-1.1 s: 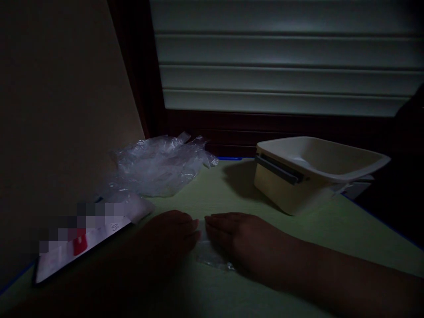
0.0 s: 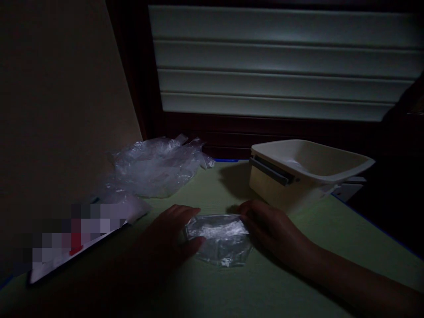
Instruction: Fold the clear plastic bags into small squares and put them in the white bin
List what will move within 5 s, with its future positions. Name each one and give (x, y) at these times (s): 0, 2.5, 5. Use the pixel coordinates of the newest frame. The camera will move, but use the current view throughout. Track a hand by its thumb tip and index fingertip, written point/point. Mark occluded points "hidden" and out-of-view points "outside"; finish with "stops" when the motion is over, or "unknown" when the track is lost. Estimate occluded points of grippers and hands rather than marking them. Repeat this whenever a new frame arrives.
clear plastic bag: (219, 238) (233, 239) (222, 249)
right hand: (244, 218)/(241, 224) (197, 309)/(198, 240) (239, 265)/(232, 277)

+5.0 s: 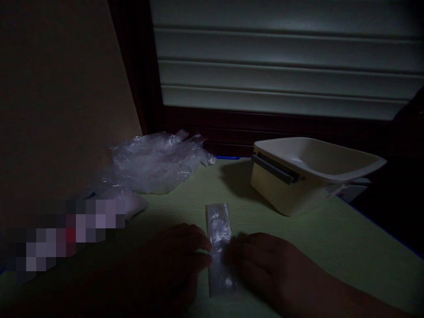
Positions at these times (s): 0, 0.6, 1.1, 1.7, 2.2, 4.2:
clear plastic bag: (221, 248) (219, 239) (220, 235) (218, 234) (216, 233) (219, 240)
right hand: (237, 266)/(229, 278) (239, 276)/(225, 266) (233, 260)/(224, 255) (231, 252)/(231, 247) (227, 247)/(221, 254) (229, 252)/(229, 269)

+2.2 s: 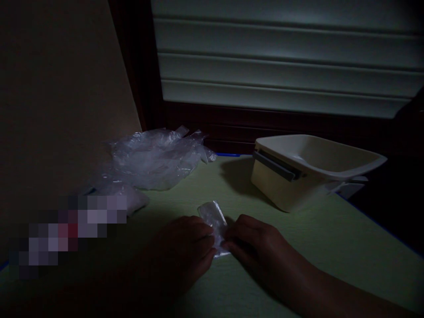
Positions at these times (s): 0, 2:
left hand: (212, 244)/(215, 250) (202, 233)/(211, 225)
right hand: (227, 242)/(221, 249) (229, 247)/(229, 263)

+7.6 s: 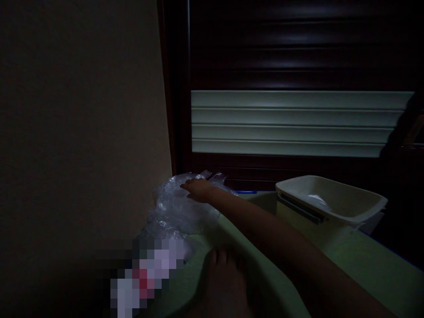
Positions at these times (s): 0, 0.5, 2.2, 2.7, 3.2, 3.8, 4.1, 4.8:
clear plastic bag: hidden (193, 192) hidden (264, 282) (267, 283) (271, 292) (270, 290) (274, 288)
left hand: (249, 300)/(237, 261) (259, 291)/(244, 266) unknown
right hand: (186, 197)/(183, 190) (193, 176)/(193, 170) unknown

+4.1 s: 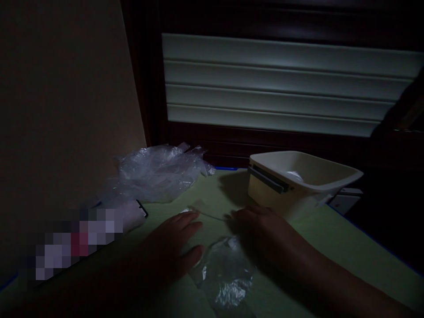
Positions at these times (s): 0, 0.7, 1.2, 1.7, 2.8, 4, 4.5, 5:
clear plastic bag: (222, 256) (222, 254) (226, 253) (231, 255) (227, 259) (223, 256) (220, 258) (224, 254)
left hand: (194, 247)/(204, 227) (196, 238)/(204, 225) (193, 229)/(199, 222) (196, 232)/(199, 235) (195, 235)/(194, 266) (193, 253)/(196, 217) (197, 249)/(204, 219) (193, 261)/(211, 232)
right hand: (248, 229)/(233, 226) (223, 243)/(222, 252) (234, 234)/(265, 271) (244, 225)/(238, 229) (232, 230)/(223, 217) (233, 227)/(232, 206) (229, 252)/(214, 227) (235, 257)/(223, 233)

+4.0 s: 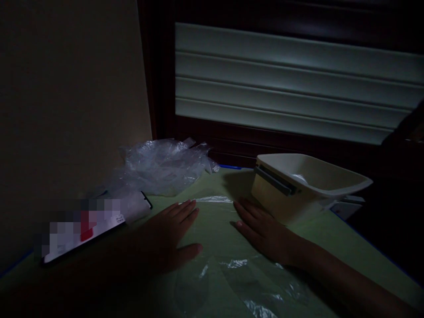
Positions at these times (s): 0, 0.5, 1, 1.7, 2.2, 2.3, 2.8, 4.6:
clear plastic bag: (224, 252) (222, 253) (226, 250) (228, 244) (229, 240) (229, 239) (227, 240) (231, 241)
left hand: (195, 246)/(199, 212) (199, 243)/(206, 215) (194, 254)/(213, 228) (195, 263)/(212, 256) (208, 248)/(203, 254) (207, 243)/(202, 251) (205, 242)/(200, 240) unknown
right hand: (236, 225)/(235, 204) (232, 248)/(218, 223) (238, 253)/(226, 229) (230, 259)/(232, 280) (233, 240)/(228, 241) (234, 238)/(228, 233) (239, 252)/(224, 245) (253, 271)/(232, 275)

